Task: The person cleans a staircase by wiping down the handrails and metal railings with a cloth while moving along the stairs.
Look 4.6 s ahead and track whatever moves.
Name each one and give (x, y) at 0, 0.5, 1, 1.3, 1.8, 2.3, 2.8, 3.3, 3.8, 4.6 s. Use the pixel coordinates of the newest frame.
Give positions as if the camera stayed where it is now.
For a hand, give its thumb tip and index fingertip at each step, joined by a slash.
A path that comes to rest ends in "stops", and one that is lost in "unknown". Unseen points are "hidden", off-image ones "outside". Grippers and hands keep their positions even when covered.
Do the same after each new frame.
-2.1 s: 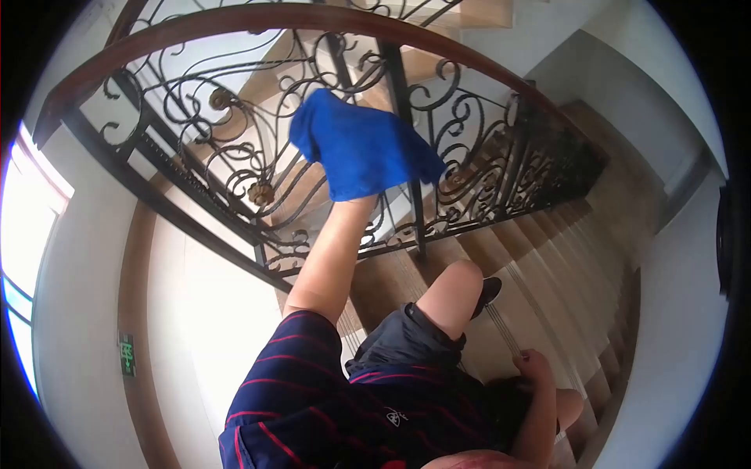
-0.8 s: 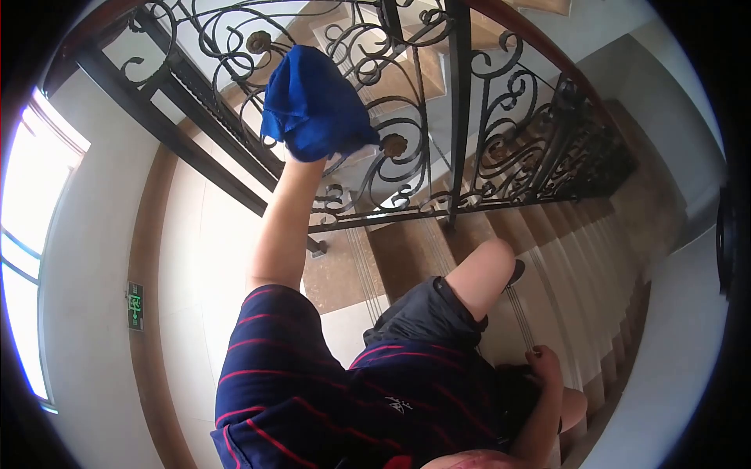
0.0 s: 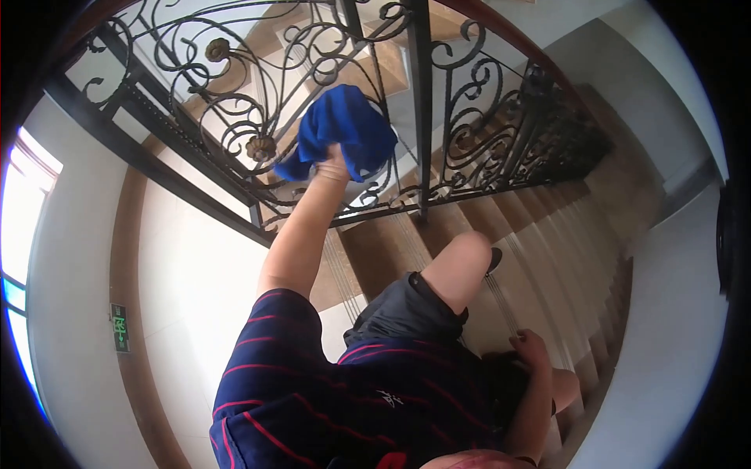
blue cleaning cloth: (345, 129) (346, 133) (352, 148) (355, 151) (370, 28) (392, 24) outside outside outside outside
left hand: (370, 128)/(359, 100) (361, 114)/(351, 104) (369, 155)/(362, 131) (376, 158)/(372, 135) (388, 41)/(378, 1) (417, 27)/outside outside outside outside outside

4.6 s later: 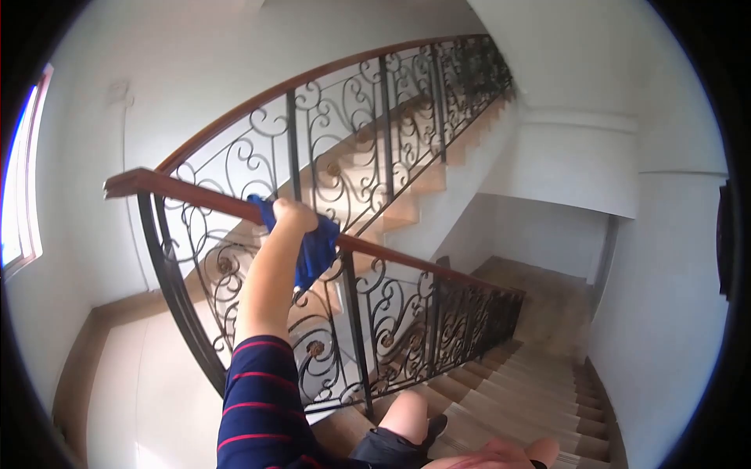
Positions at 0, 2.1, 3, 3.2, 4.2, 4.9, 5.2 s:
blue cleaning cloth: (307, 242) (312, 237) (312, 246) (317, 250) (344, 260) (344, 261) (352, 262)
left hand: (311, 216)/(306, 213) (311, 220)/(307, 215) (314, 222)/(305, 220) (318, 224)/(309, 224) (360, 257)/(347, 238) (359, 256)/(349, 234) (364, 253)/(354, 235)
right hand: (478, 452)/(483, 455) (475, 438)/(479, 436) (475, 456)/(481, 457) (474, 451)/(480, 452) (473, 453)/(480, 455) (475, 453)/(481, 452) (485, 429)/(486, 430)

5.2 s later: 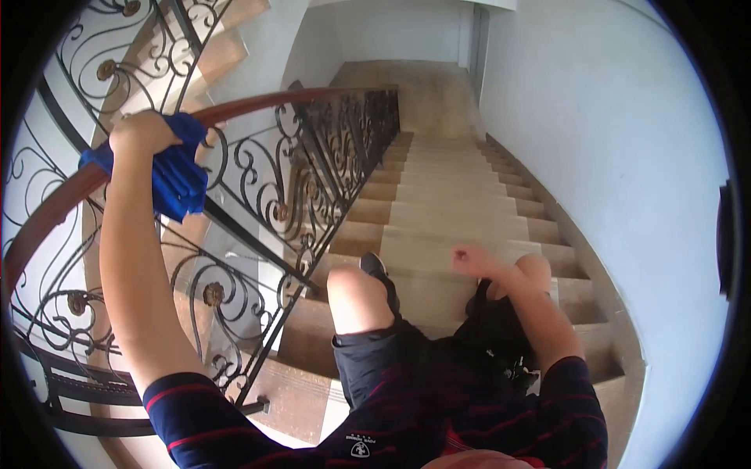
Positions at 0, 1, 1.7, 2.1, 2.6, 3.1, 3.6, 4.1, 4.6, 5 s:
blue cleaning cloth: (171, 164) (146, 184) (116, 208) (116, 202) (231, 135) (293, 104) (291, 96) (288, 104) (291, 101) (294, 108)
left hand: (177, 140)/(154, 127) (130, 155)/(121, 151) (111, 155)/(88, 174) (107, 154)/(89, 175) (229, 110)/(213, 120) (291, 101)/(283, 104) (298, 95)/(291, 95) (302, 100)/(286, 105) (297, 97)/(289, 103) (294, 103)/(288, 110)
right hand: (455, 262)/(456, 262) (319, 103)/(316, 102) (397, 208)/(395, 209) (401, 182)/(399, 183) (432, 170)/(430, 170) (426, 140)/(426, 140) (394, 96)/(392, 99) (414, 88)/(413, 92) (446, 93)/(446, 97) (453, 84)/(452, 87)

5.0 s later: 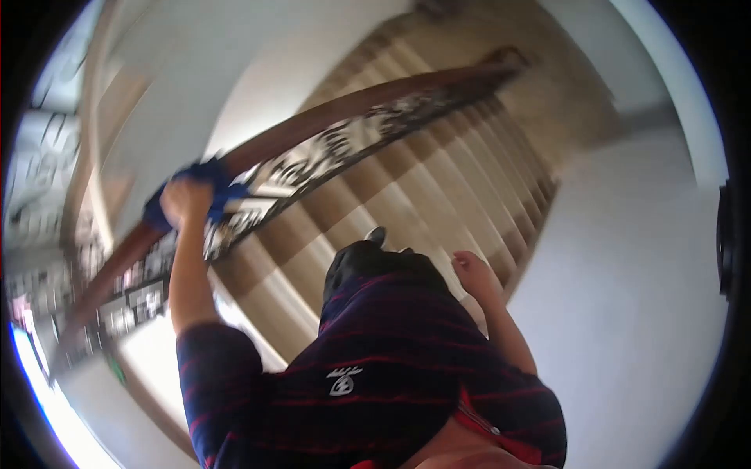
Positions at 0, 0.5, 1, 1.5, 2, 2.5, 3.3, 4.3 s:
blue cleaning cloth: (202, 192) (256, 158) (311, 140) (374, 131) (465, 228) (454, 318) (425, 432) (397, 455)
left hand: (205, 183)/(196, 192) (250, 150)/(240, 152) (347, 139)/(339, 134) (410, 150)/(404, 139) (475, 238)/(473, 227) (492, 347)/(491, 335) (423, 437)/(429, 428) (415, 450)/(414, 449)
right hand: (457, 263)/(459, 256) (450, 304)/(451, 303) (424, 348)/(422, 348) (396, 367)/(392, 365) (360, 363)/(353, 358) (350, 375)/(346, 367) (376, 394)/(366, 385) (385, 460)/(379, 461)

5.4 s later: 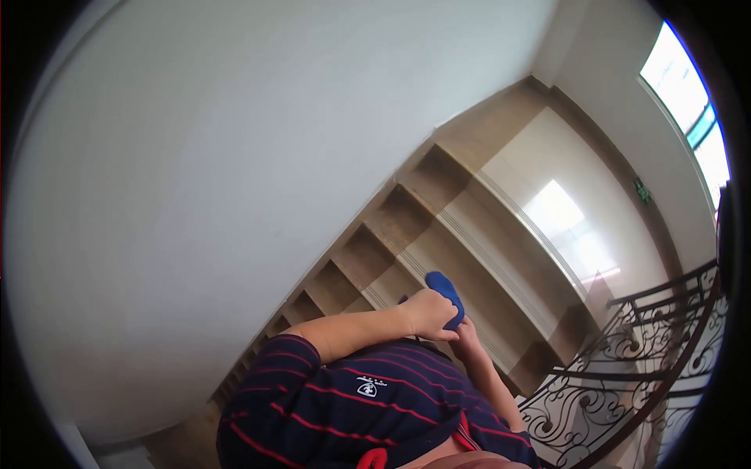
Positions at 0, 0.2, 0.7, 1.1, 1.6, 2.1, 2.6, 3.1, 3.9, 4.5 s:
blue cleaning cloth: (445, 295) (471, 323) (464, 320) (438, 302) (437, 277) (491, 379) (463, 453) outside outside outside
left hand: (456, 338)/(446, 317) (462, 349)/(461, 329) (446, 307)/(443, 306) (424, 277)/(430, 277) (460, 300)/(466, 301) (455, 375)/(485, 379) (504, 377)/(510, 376) (626, 447)/(636, 444) unknown
right hand: (447, 319)/(443, 311) (470, 319)/(461, 313) (467, 315)/(458, 316) (465, 307)/(454, 296) (442, 316)/(441, 311) (496, 373)/(497, 370) (472, 462)/(477, 454) outside unknown

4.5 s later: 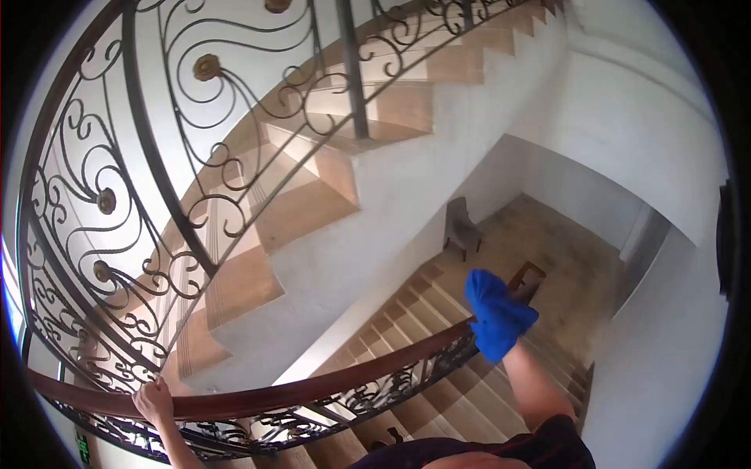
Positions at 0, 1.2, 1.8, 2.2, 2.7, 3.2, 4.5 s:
blue cleaning cloth: (498, 314) (319, 54) (323, 64) (351, 29) (350, 66) (356, 95) (280, 22)
right hand: (467, 309)/(475, 281) (307, 15)/(322, 3) (307, 31)/(319, 22) (330, 9)/(340, 5) (334, 32)/(332, 34) (366, 64)/(349, 67) outside

